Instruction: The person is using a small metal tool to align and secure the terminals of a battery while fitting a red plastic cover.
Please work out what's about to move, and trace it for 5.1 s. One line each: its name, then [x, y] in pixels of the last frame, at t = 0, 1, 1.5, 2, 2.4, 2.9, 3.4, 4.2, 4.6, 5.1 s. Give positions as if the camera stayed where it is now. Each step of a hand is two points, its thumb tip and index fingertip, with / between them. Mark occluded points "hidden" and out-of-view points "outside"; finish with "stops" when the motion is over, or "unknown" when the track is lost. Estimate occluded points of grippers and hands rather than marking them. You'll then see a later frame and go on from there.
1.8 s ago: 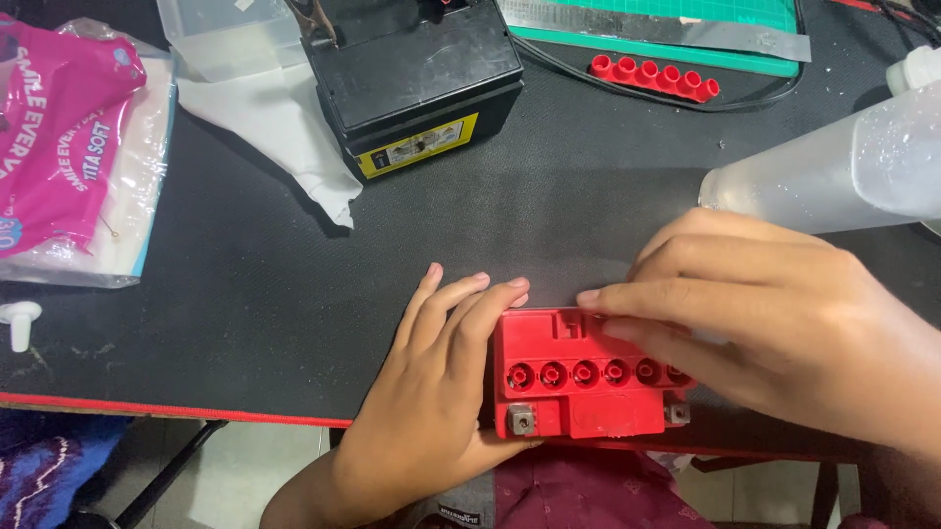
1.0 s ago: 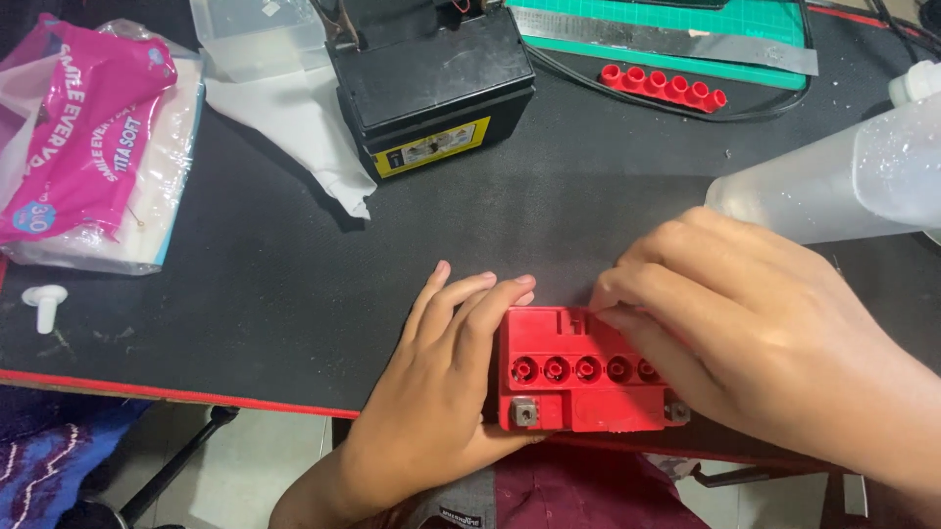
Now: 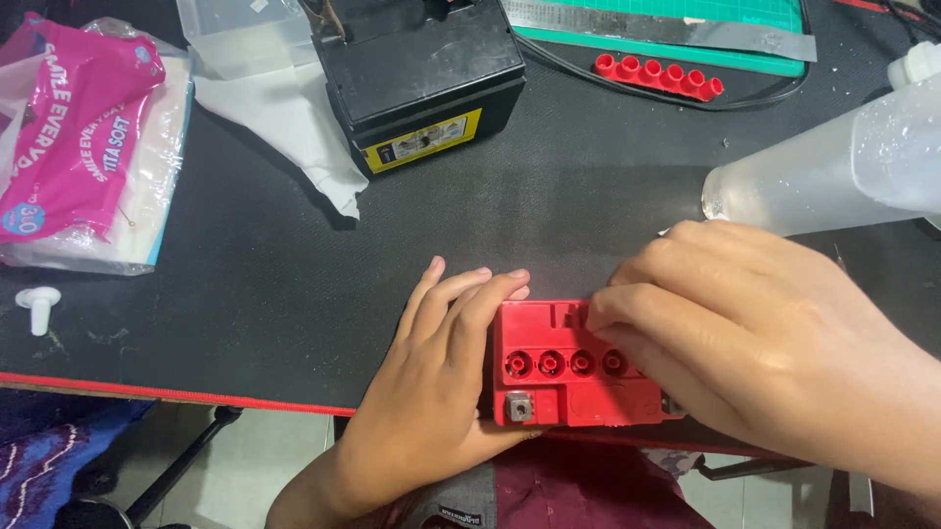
right hand: [615, 321]/[609, 316] [615, 313]/[605, 304] [627, 298]/[614, 293] [623, 308]/[609, 302] [628, 288]/[618, 292] [610, 299]/[603, 299] [603, 319]/[603, 311] [574, 298]/[578, 296] [573, 313]/[573, 309] [578, 303]/[578, 299]

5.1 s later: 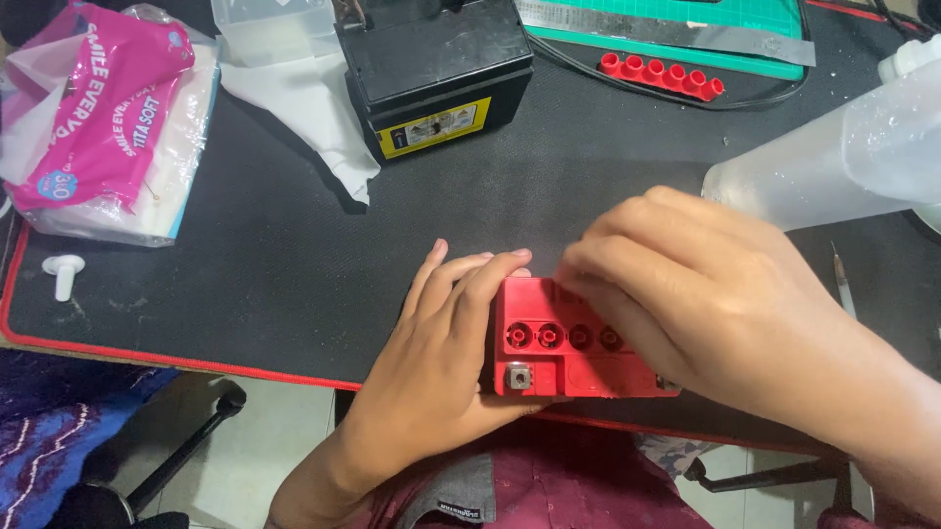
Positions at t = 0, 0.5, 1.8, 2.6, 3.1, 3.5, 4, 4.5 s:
small thin metal pin tool: hidden hidden hidden [631, 272] [634, 253] [646, 273] [639, 299] hidden
right hand: [577, 270]/[577, 268] [607, 248]/[607, 238] [661, 301]/[655, 284] [666, 271]/[656, 260] [667, 255]/[661, 247] [678, 263]/[677, 251] [670, 308]/[664, 287] [694, 280]/[705, 281]

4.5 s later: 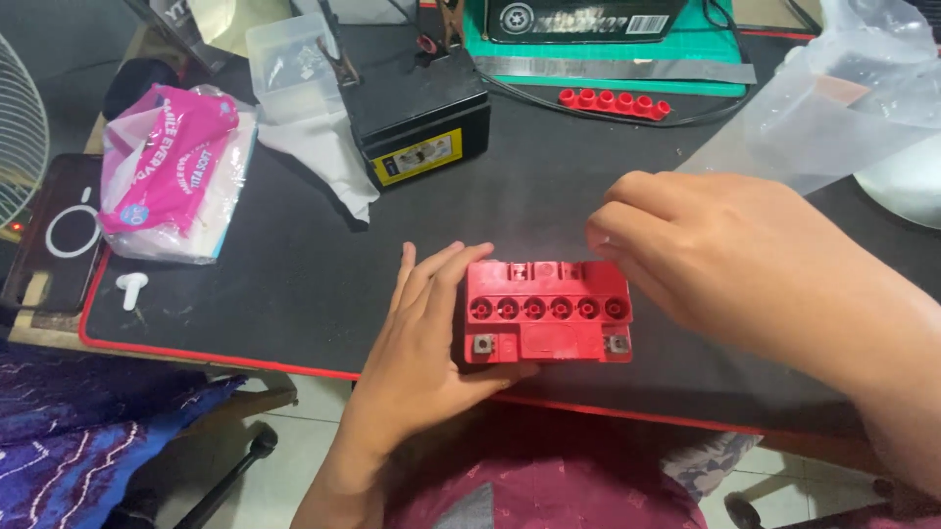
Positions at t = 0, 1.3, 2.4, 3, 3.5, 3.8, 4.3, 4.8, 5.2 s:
left hand: [537, 374]/[489, 252] [535, 368]/[478, 306] [536, 365]/[478, 306] [533, 366]/[478, 304] [531, 368]/[463, 289] [535, 369]/[467, 285] stops
right hand: [622, 251]/[630, 251] [645, 304]/[654, 304] [637, 317]/[647, 312] [667, 312]/[669, 311] [641, 319]/[642, 314] [644, 313]/[654, 319] [654, 314]/[642, 305] [669, 316]/[648, 300] [675, 294]/[635, 284]

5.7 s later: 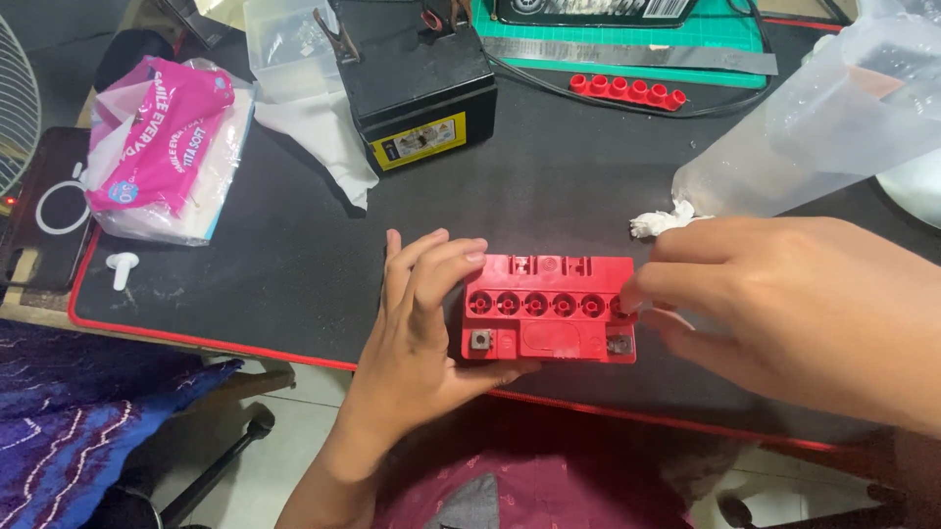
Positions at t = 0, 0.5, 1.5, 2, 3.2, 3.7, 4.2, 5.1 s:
left hand: [536, 375]/[473, 264] [533, 376]/[469, 267] [532, 371]/[468, 268] [535, 372]/[468, 268] [538, 370]/[479, 244] stops
right hand: [660, 325]/[653, 309] [641, 264]/[653, 259] [608, 262]/[614, 258] [609, 245]/[621, 237] [598, 236]/[608, 233] [582, 256]/[585, 252] [587, 251]/[589, 250] [575, 258]/[582, 254]

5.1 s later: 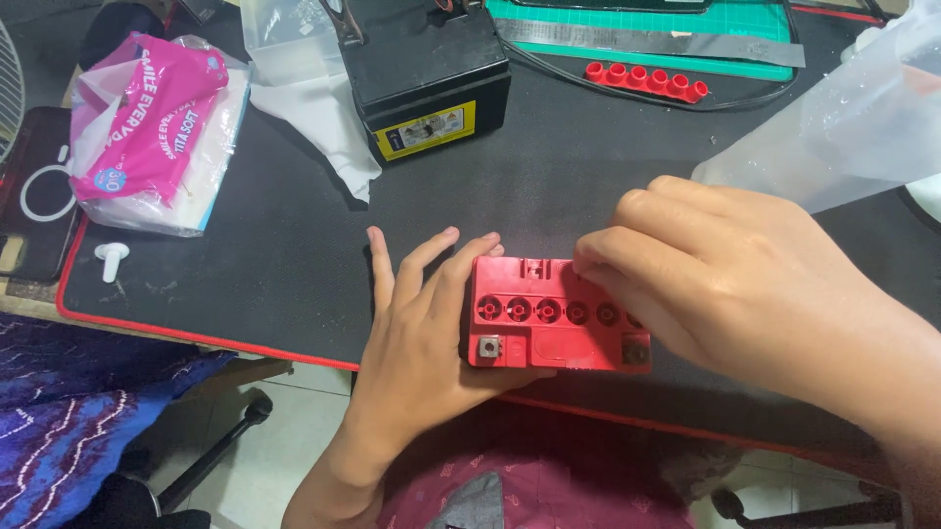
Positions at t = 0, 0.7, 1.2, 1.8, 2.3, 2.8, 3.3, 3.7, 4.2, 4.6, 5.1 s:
right hand: [596, 264]/[603, 260] [597, 269]/[603, 269] [592, 257]/[602, 253] [591, 255]/[607, 251] [593, 253]/[608, 253] [596, 261]/[605, 261] [606, 281]/[610, 278] [614, 266]/[620, 257] [621, 255]/[621, 252] [603, 254]/[604, 256] [608, 232]/[619, 231]

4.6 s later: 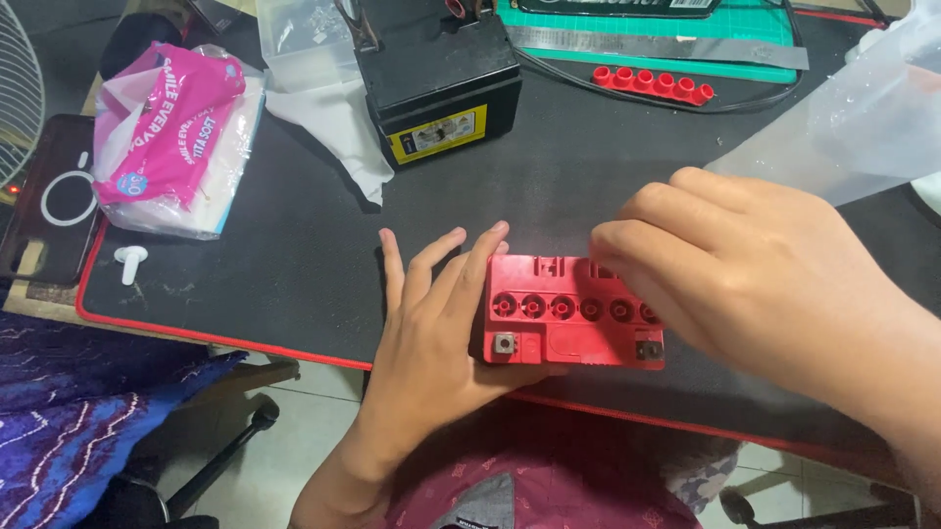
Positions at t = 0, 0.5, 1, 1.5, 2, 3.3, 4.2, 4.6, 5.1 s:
right hand: [614, 249]/[615, 251] [619, 227]/[629, 226] [619, 232]/[629, 234] [615, 246]/[619, 243] [620, 220]/[634, 220] [611, 246]/[616, 248] [614, 240]/[596, 255] stops

